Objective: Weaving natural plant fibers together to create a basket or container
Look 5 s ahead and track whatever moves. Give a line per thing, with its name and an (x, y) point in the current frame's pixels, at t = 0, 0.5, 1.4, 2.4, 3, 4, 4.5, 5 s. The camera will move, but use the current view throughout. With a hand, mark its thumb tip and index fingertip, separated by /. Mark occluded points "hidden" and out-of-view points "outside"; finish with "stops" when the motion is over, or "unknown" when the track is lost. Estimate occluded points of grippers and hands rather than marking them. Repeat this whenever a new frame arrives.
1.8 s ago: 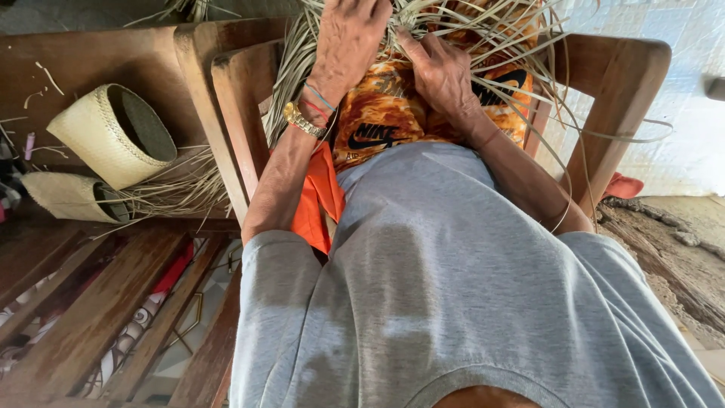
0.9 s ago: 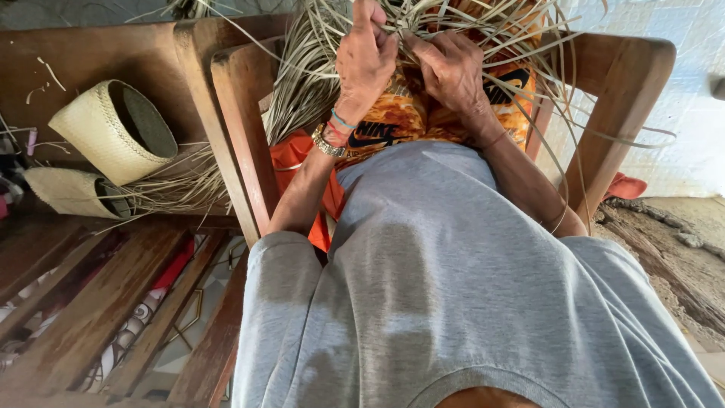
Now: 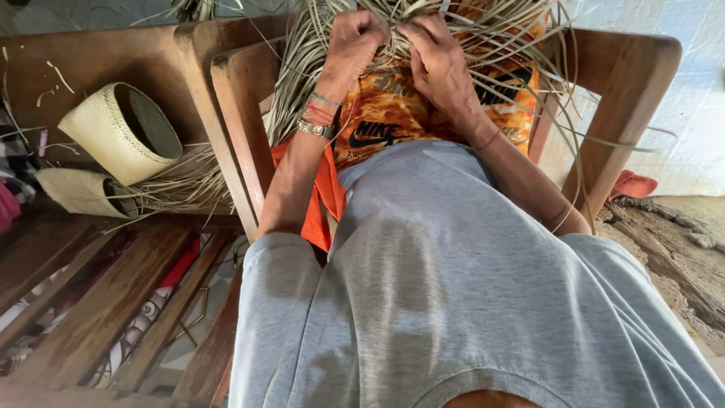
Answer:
partly woven fiber basket base: (397, 25) (389, 22) (396, 29) (408, 46) (410, 48) (405, 48) (402, 50) (407, 53)
left hand: (387, 36)/(388, 40) (380, 31)/(373, 45) (389, 34)/(391, 42) (399, 48)/(395, 58) (401, 51)/(396, 60) (391, 60)/(393, 57) (394, 60)/(388, 68) (395, 60)/(382, 69)
right hand: (412, 42)/(399, 25) (406, 43)/(394, 30) (395, 49)/(403, 49) (419, 58)/(423, 62) (417, 60)/(424, 60) (410, 40)/(431, 53) (404, 68)/(403, 66) (420, 41)/(414, 33)

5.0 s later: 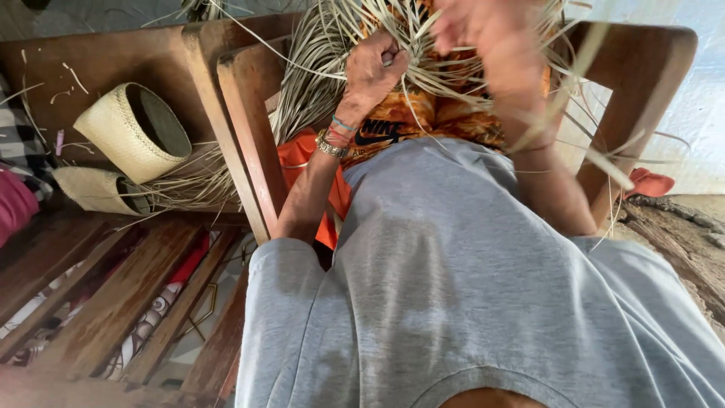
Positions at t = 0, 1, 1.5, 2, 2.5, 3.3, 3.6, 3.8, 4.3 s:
partly woven fiber basket base: (415, 48) (400, 44) (398, 56) (405, 47) (409, 48) (410, 45) (406, 46) (405, 43) (397, 45)
left hand: (402, 54)/(389, 64) (390, 46)/(386, 49) (337, 53)/(341, 57) (342, 33)/(330, 14) (298, 28)/(277, 4) (398, 49)/(390, 56) (395, 48)/(394, 55) (396, 48)/(391, 54) (381, 59)/(386, 57)
right hand: (427, 34)/(421, 26) (400, 60)/(395, 30) (403, 65)/(402, 34) (413, 52)/(412, 30) (422, 43)/(416, 30) (424, 43)/(416, 34) (418, 43)/(411, 43) (413, 44)/(407, 44) (410, 46)/(411, 50)

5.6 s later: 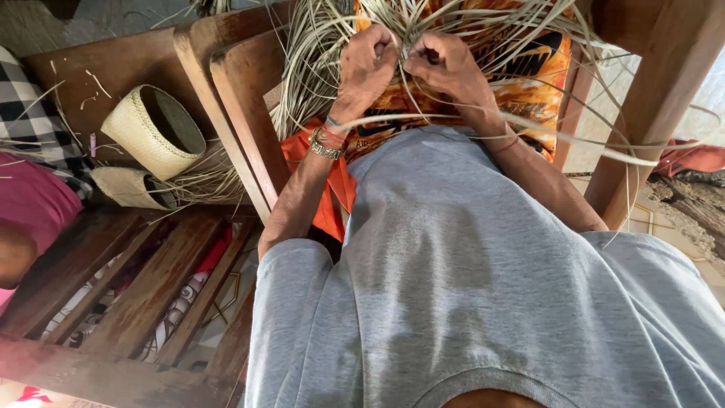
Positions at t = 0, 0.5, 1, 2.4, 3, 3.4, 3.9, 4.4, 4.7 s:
partly woven fiber basket base: (404, 41) (405, 42) (414, 53) (414, 49) (416, 46) (415, 46) (414, 38) (407, 44) (403, 43)
left hand: (391, 47)/(398, 47) (397, 51)/(398, 55) (404, 54)/(397, 59) (399, 51)/(397, 57) (404, 52)/(399, 57) (404, 48)/(401, 54) (400, 41)/(403, 50) (388, 48)/(387, 52) (391, 43)/(389, 50)
right hand: (406, 61)/(413, 68) (407, 40)/(413, 54) (413, 12)/(432, 43) (421, 42)/(422, 51) (432, 40)/(425, 36) (394, 77)/(424, 48) (418, 50)/(425, 58) outside (409, 42)/(398, 39)

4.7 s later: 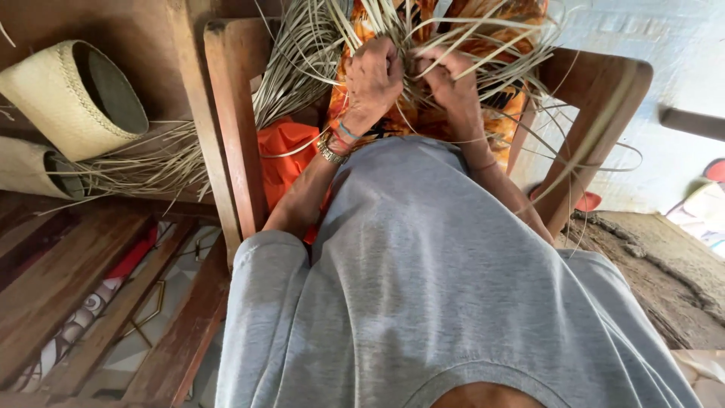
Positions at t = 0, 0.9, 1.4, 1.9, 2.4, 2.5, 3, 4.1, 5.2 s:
partly woven fiber basket base: (408, 59) (407, 63) (414, 72) (414, 70) (404, 74) (405, 74) (405, 78) (404, 73) (408, 70)
left hand: (391, 57)/(389, 63) (393, 70)/(390, 69) (407, 69)/(397, 68) (396, 50)/(388, 53) (379, 73)/(382, 71) (376, 70)/(384, 64) (379, 61)/(388, 60) (387, 72)/(393, 73) (399, 77)/(386, 80)
right hand: (421, 58)/(410, 54) (404, 67)/(415, 67) (521, 45)/(486, 63) (439, 53)/(438, 34) (422, 102)/(421, 66) (420, 111)/(418, 72) (408, 120)/(414, 72) (404, 76)/(407, 67) (416, 69)/(414, 64)

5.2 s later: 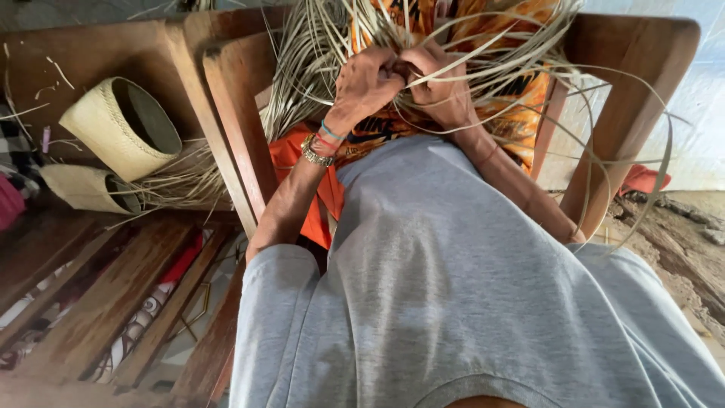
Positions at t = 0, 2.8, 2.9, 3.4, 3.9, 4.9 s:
partly woven fiber basket base: (401, 66) (399, 45) (402, 41) (401, 44) (407, 43) (408, 34)
single long fiber strip: hidden hidden hidden hidden (300, 82) (309, 55)
left hand: (394, 73)/(380, 79) outside outside (308, 61)/(295, 51) (302, 88)/(298, 90) (317, 97)/(308, 87)
right hand: (408, 65)/(405, 60) (393, 82)/(393, 44) (404, 78)/(395, 43) (402, 84)/(391, 53) (402, 85)/(396, 55) (295, 54)/(299, 51)

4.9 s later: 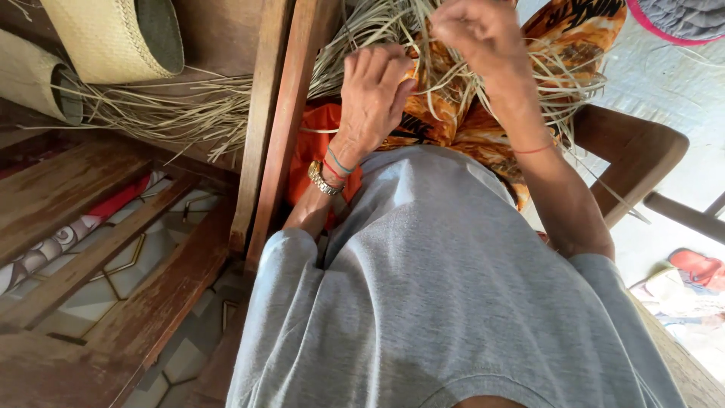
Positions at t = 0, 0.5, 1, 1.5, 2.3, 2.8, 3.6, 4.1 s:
partly woven fiber basket base: (453, 62) (453, 62) (453, 62) (453, 62) (453, 62) (453, 62) (453, 62) (466, 70)
single long fiber strip: (436, 34) (509, 65) (534, 102) (571, 95) (567, 77) (550, 56) (533, 35) hidden
left hand: (416, 76)/(409, 64) (496, 59)/(512, 60) (534, 122)/(528, 143) (471, 107)/(482, 108) (510, 102)/(512, 105) (537, 81)/(536, 77) (521, 6)/(518, 11) (493, 31)/(485, 44)
right hand: (436, 26)/(431, 27) (559, 41)/(551, 44) (548, 82)/(548, 100) outside (643, 36)/(650, 47) (633, 40)/(619, 28) unknown

